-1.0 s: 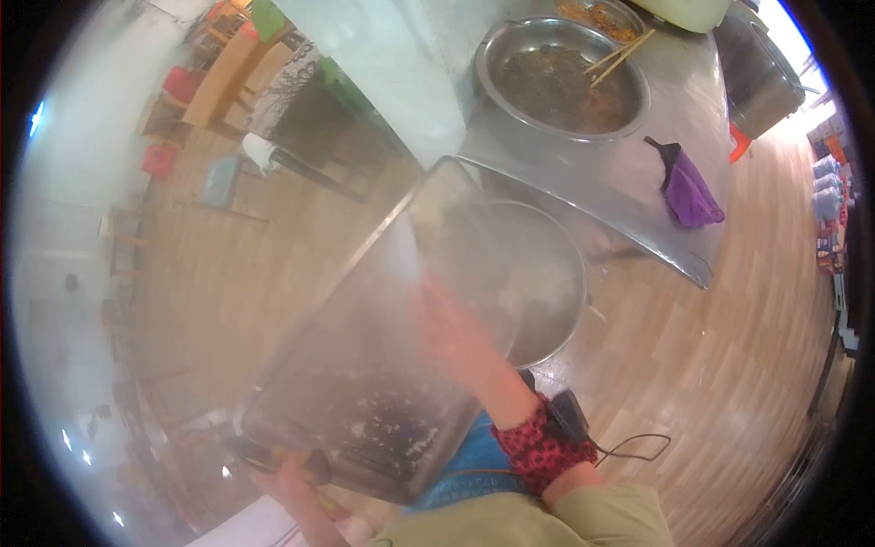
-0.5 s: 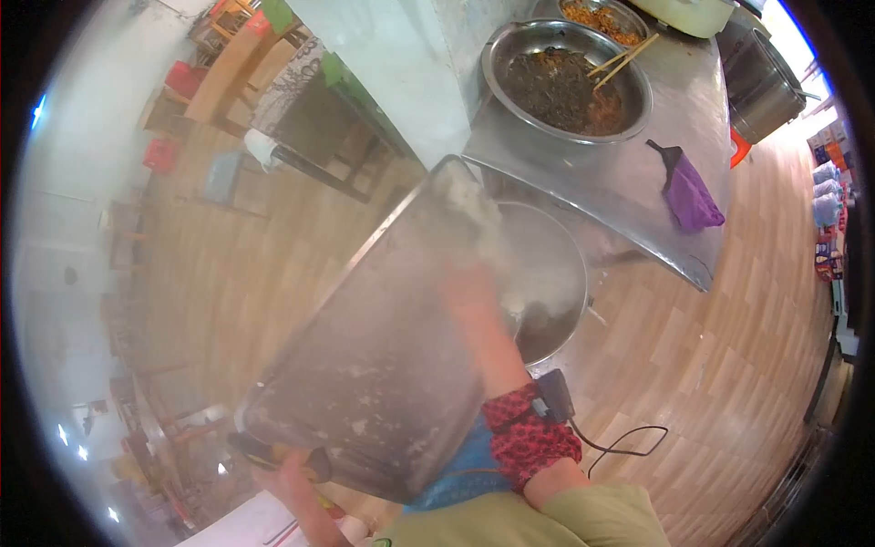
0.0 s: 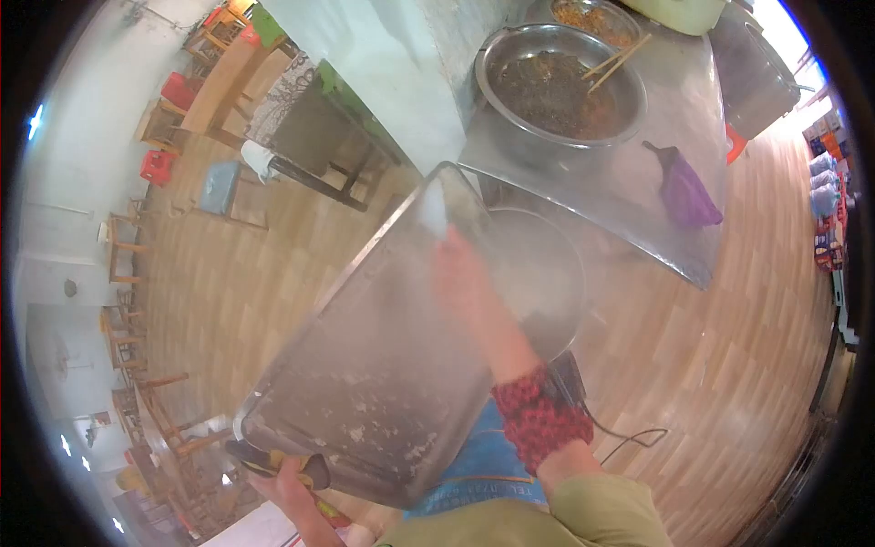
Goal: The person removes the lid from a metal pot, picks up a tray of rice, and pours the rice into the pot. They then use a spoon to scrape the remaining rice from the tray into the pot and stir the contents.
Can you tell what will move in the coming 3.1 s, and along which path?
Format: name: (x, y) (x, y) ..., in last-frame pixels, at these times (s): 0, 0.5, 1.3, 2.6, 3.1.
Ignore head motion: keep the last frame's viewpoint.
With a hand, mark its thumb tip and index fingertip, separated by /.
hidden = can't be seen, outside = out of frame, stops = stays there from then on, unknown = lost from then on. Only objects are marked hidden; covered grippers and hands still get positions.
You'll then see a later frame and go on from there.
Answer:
rectangular metal tray: (376, 346) (374, 351) (349, 356) (371, 388) (380, 388)
white rice spoon: (436, 216) (483, 253) hidden hidden hidden
black and yellow tray gripper: (276, 464) (274, 462) (249, 491) (265, 509) (273, 499)
left hand: (288, 458)/(261, 444) (290, 457)/(255, 440) (258, 487)/(228, 476) (264, 502)/(254, 495) (267, 488)/(273, 491)
right hand: (458, 236)/(452, 252) (462, 254)/(469, 249) (479, 326)/(479, 319) (542, 285)/(544, 283) (515, 267)/(519, 263)

